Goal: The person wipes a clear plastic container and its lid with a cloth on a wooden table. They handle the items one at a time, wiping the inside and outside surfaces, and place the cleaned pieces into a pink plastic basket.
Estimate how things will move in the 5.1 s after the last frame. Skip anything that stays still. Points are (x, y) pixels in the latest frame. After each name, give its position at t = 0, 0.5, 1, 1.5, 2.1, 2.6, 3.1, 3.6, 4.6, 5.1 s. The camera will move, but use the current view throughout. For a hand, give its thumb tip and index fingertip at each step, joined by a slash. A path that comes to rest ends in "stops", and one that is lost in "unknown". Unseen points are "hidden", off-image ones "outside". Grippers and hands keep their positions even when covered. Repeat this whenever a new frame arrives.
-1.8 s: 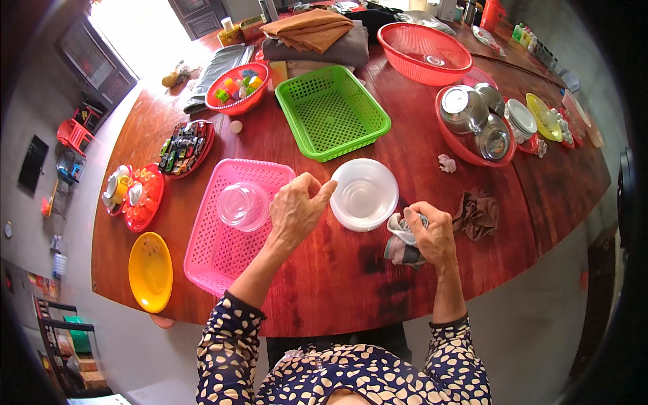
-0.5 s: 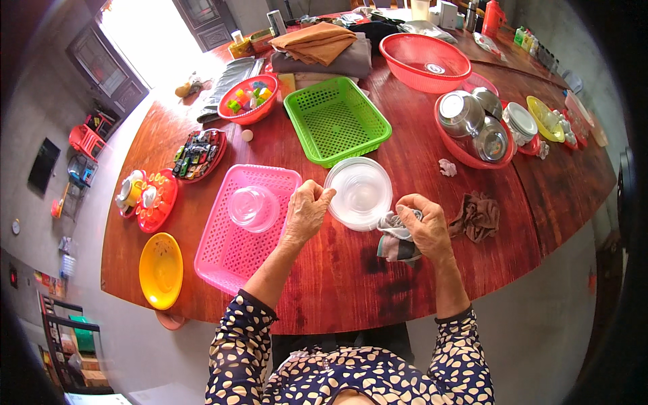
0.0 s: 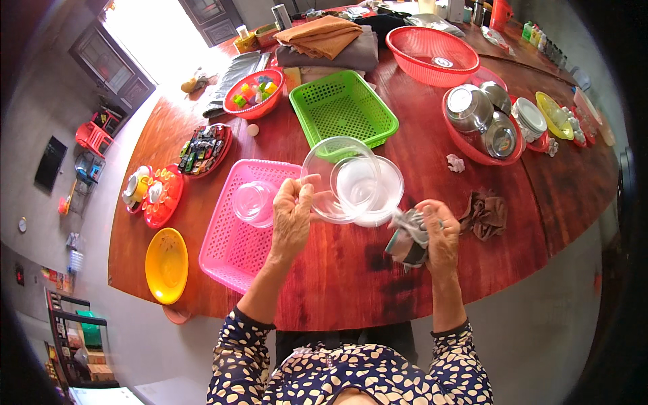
clear round plastic container: (341, 180) (317, 236) (302, 268) (321, 264) (280, 251) (263, 262) (261, 265) (253, 266) (245, 257) (258, 264)
grey wiping cloth: (408, 238) (343, 248) (300, 263) (311, 283) (278, 273) (264, 292) (263, 259) (249, 265) (253, 282) (280, 281)
left hand: (310, 183)/(316, 183) (300, 247)/(286, 236) (285, 263)/(284, 243) (304, 266)/(299, 248) (277, 261)/(260, 239) (246, 269)/(252, 242) (238, 264)/(248, 242) (230, 267)/(238, 244) (224, 263)/(235, 238) (235, 259)/(247, 239)
right hand: (425, 208)/(417, 208) (347, 243)/(350, 224) (309, 273)/(295, 251) (308, 288)/(306, 278) (294, 291)/(269, 275) (273, 299)/(255, 288) (270, 274)/(256, 262) (254, 277)/(242, 266) (260, 289)/(241, 271) (292, 298)/(267, 283)

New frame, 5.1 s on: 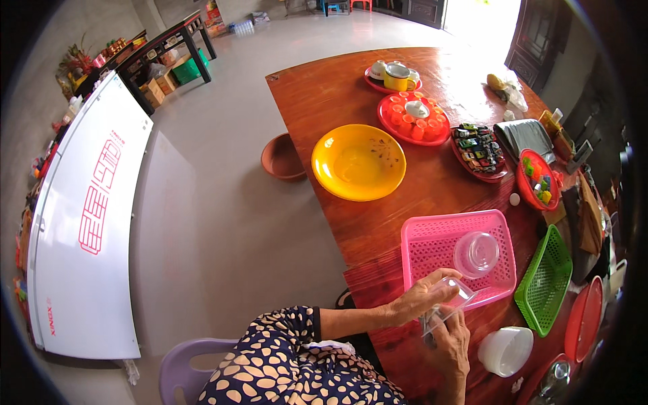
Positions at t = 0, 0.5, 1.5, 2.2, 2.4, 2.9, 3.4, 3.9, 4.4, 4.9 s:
clear round plastic container: (449, 301) (448, 295) (448, 292) (442, 303) (440, 301) (432, 303) (438, 305) (430, 301) (437, 308) (433, 311)
grey wiping cloth: (435, 324) (433, 314) (445, 286) (442, 287) (438, 286) (453, 302) (456, 285) (447, 290) (416, 329) (409, 324)
left hand: (457, 286)/(463, 275) (452, 278)/(461, 267) (446, 287)/(455, 270) (433, 280)/(451, 275) (434, 280)/(447, 271) (422, 267)/(446, 272) (429, 278)/(443, 267) (425, 273)/(441, 270) (434, 291)/(445, 272) (425, 286)/(444, 280)
right hand: (419, 338)/(430, 314) (416, 331)/(424, 308) (431, 304)/(440, 288) (431, 299)/(440, 285) (433, 299)/(441, 287) (436, 314)/(457, 295) (450, 291)/(481, 270) (432, 308)/(438, 293) (411, 344)/(411, 330) (410, 327)/(415, 318)

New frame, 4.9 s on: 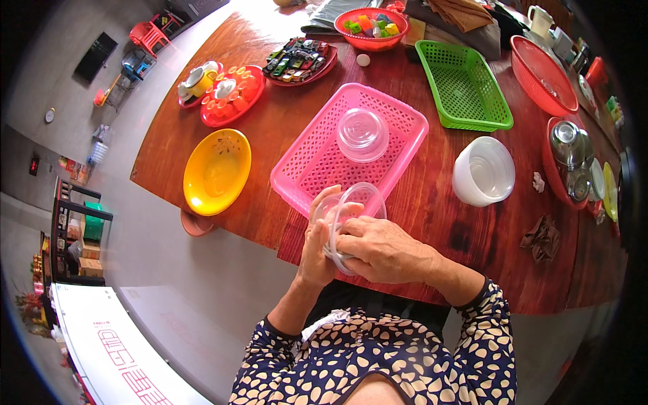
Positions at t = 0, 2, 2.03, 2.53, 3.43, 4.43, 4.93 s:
clear round plastic container: (350, 224) (385, 224) (388, 229) (381, 225) (379, 213) (370, 195) (366, 194)
grey wiping cloth: (342, 253) (414, 185) (418, 190) (434, 153) (364, 228) (378, 225) (407, 186)
left hand: (310, 216)/(337, 189) (393, 261)/(347, 194) (387, 257)/(338, 189) (379, 241)/(383, 230) (382, 248)/(380, 226) (362, 228)/(358, 218) (359, 210)/(360, 209)
right hand: (345, 254)/(342, 244) (411, 207)/(401, 175) (416, 214)/(404, 181) (428, 170)/(428, 146) (376, 241)/(376, 218) (378, 247)/(380, 220) (403, 209)/(407, 179)

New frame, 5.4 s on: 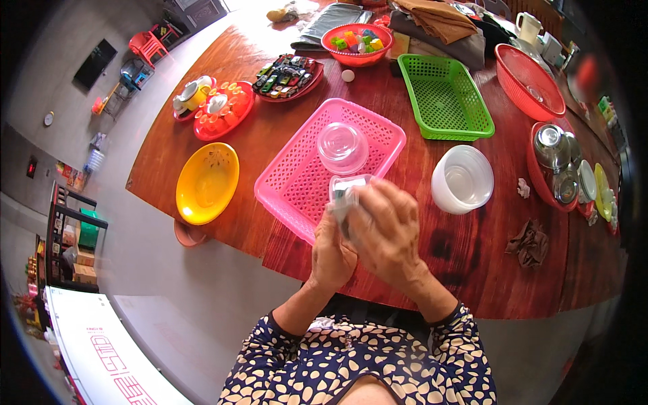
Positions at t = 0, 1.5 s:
clear round plastic container: (349, 202) (368, 249)
grey wiping cloth: (346, 200) (376, 226)
left hand: (325, 208)/(355, 193) (379, 272)/(382, 251)
right hand: (354, 224)/(353, 205) (372, 243)/(373, 229)

